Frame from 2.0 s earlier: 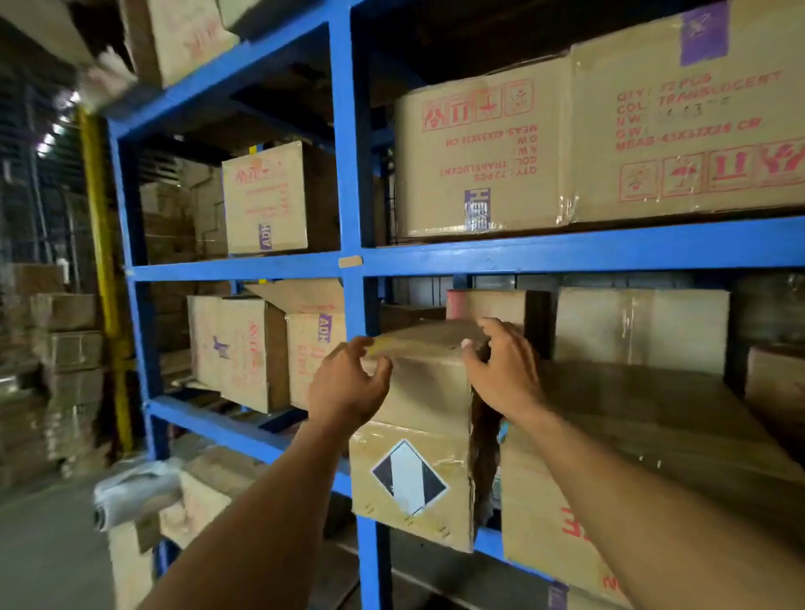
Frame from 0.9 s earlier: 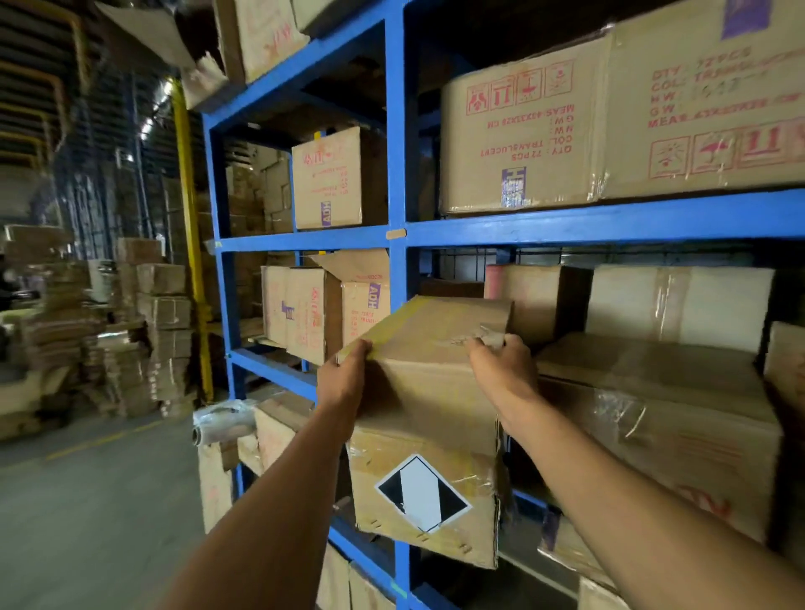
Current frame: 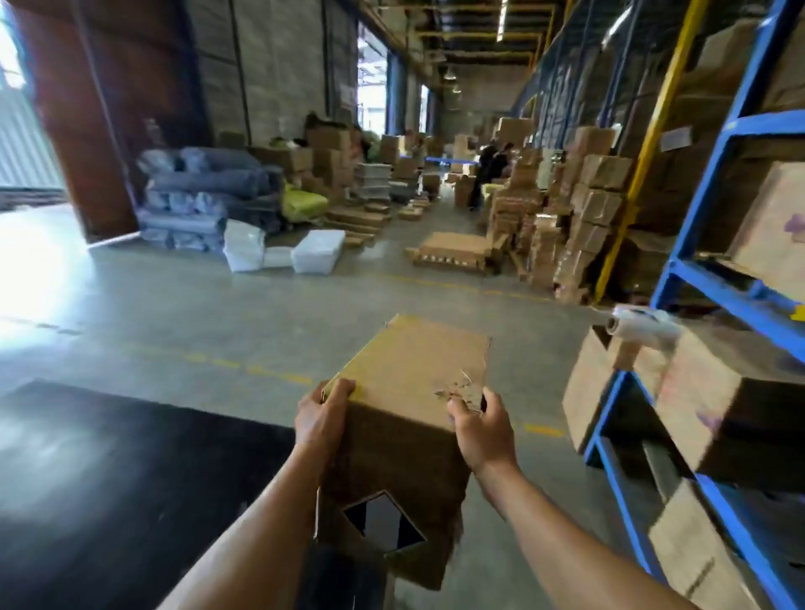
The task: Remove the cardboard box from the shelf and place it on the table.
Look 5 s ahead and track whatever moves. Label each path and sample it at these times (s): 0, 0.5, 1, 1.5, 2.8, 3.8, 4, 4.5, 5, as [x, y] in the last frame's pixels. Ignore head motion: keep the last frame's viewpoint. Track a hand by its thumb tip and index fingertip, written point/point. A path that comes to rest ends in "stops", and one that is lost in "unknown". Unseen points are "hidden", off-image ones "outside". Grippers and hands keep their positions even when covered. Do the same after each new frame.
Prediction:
cardboard box with diamond label: [402, 434] [308, 430] [312, 448] [253, 448] [201, 401] [148, 415] [156, 414] [141, 426] [141, 426]
left hand: [351, 377]/[353, 388] [231, 440]/[207, 455] [238, 475]/[192, 514] [128, 456]/[112, 507] [225, 406]/[192, 396] [130, 448]/[67, 469] [136, 443]/[67, 468] [192, 405]/[144, 384] [590, 384]/[584, 362]
right hand: [451, 400]/[476, 385] [325, 436]/[342, 401] [352, 424]/[353, 416] [309, 410]/[328, 380] [245, 346]/[248, 350] [197, 381]/[190, 366] [201, 383]/[195, 367] [265, 379]/[267, 358] [637, 398]/[632, 377]

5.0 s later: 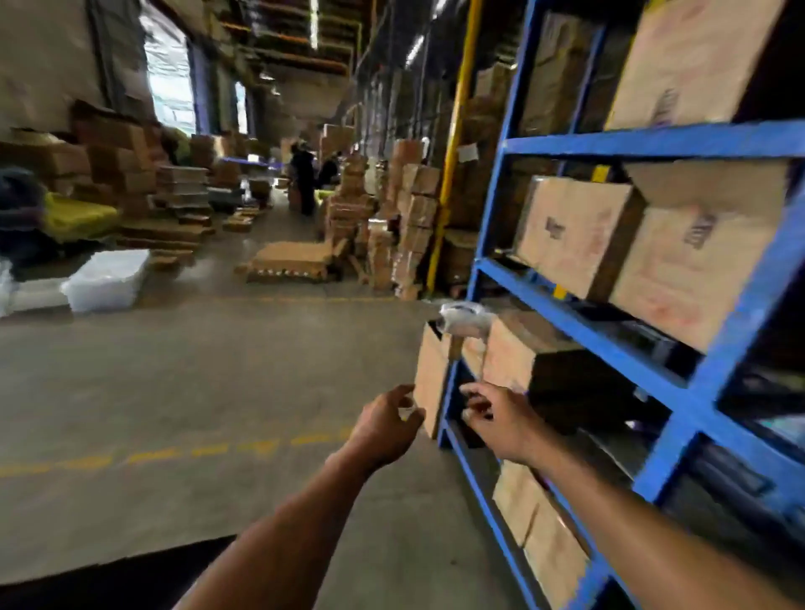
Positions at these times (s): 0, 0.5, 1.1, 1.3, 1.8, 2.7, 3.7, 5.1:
left hand: [424, 414]/[415, 388] outside outside outside outside outside unknown
right hand: [465, 418]/[459, 396] outside unknown

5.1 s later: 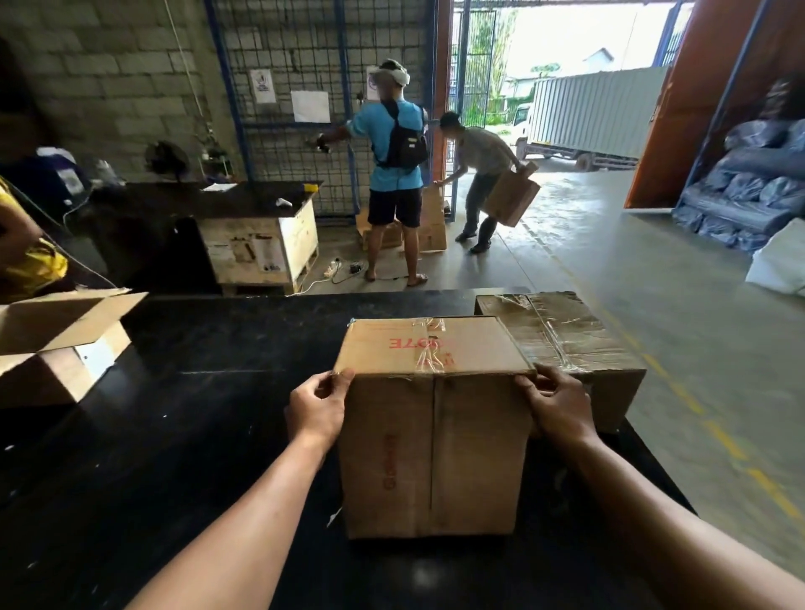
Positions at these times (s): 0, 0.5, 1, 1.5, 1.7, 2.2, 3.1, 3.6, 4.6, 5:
cardboard box with red print: [434, 421] [427, 378] [422, 357] [433, 355] [430, 355] [432, 368] stops
left hand: [350, 366]/[343, 374] [363, 364]/[352, 355] [374, 382]/[364, 390] [384, 366]/[374, 375] [390, 367]/[375, 372] [634, 455]/[635, 434] unknown
right hand: [515, 378]/[524, 364] [490, 360]/[496, 344] [483, 381]/[500, 375] [491, 369]/[504, 358] [489, 371]/[500, 364] [712, 491]/[715, 460] unknown

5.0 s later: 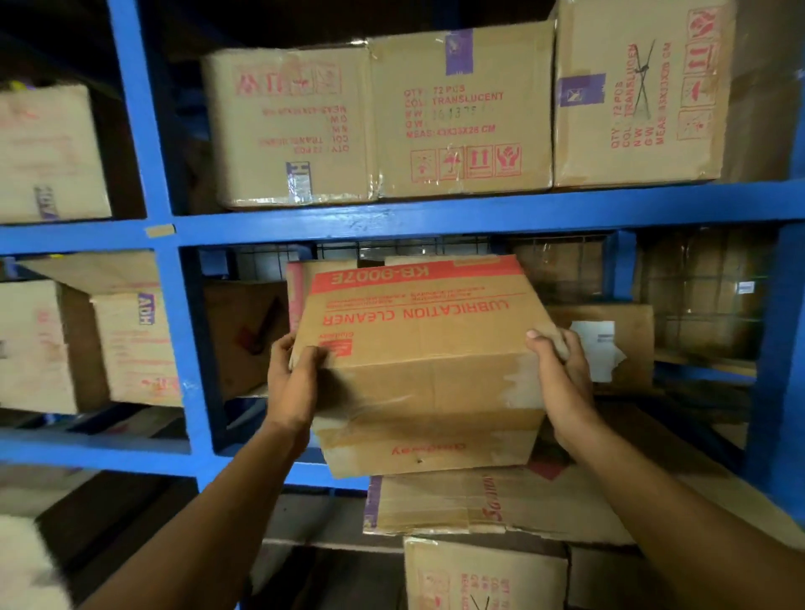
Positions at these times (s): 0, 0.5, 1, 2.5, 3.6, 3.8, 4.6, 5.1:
cardboard box with red print: [425, 365] [159, 453] hidden hidden hidden hidden hidden hidden
left hand: [322, 342]/[311, 334] outside unknown
right hand: [530, 330]/[536, 326] [292, 357]/[297, 353] outside unknown

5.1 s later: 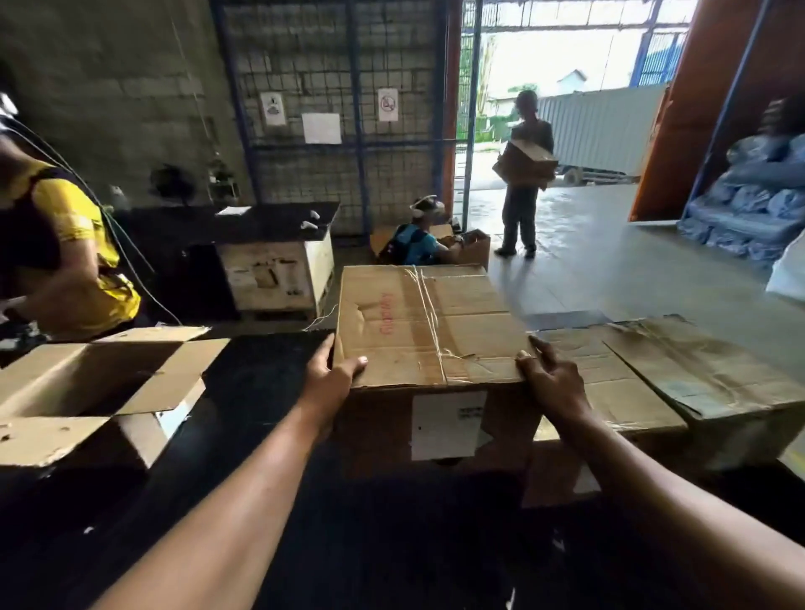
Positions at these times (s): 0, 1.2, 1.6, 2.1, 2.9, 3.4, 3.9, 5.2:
cardboard box with red print: [430, 365] [449, 401] [518, 458] stops
left hand: [363, 361]/[345, 334] [420, 419]/[396, 388] [740, 517]/[723, 461] unknown
right hand: [518, 355]/[525, 337] [509, 434]/[523, 404] outside unknown

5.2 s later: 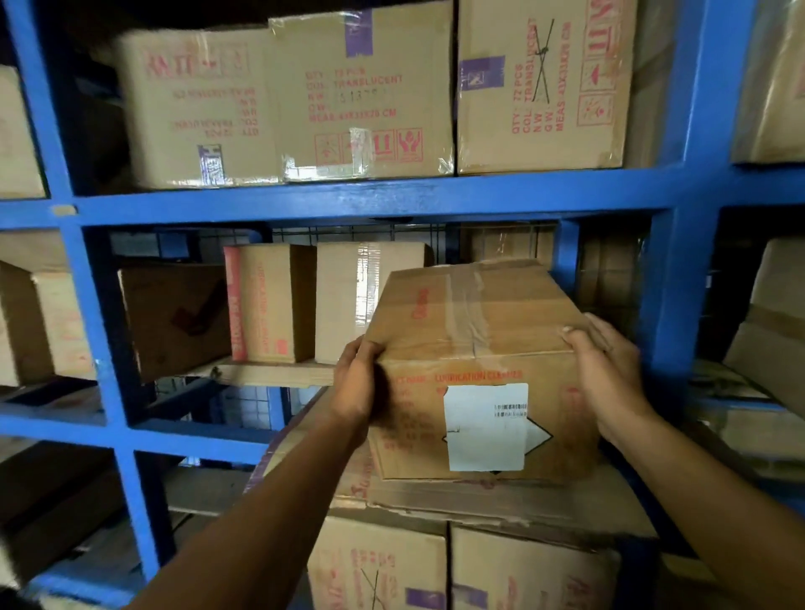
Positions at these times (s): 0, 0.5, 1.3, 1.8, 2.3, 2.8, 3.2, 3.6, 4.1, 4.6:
cardboard box with white label: [478, 371] outside hidden hidden hidden hidden hidden hidden hidden hidden
plain pale taped cardboard box: [356, 296] [356, 296] [356, 296] [356, 296] [356, 296] [356, 296] [356, 296] [356, 296] [356, 296] [372, 303]
left hand: [378, 340]/[383, 340] outside unknown
right hand: [567, 323]/[583, 307] [152, 359]/[166, 345] unknown

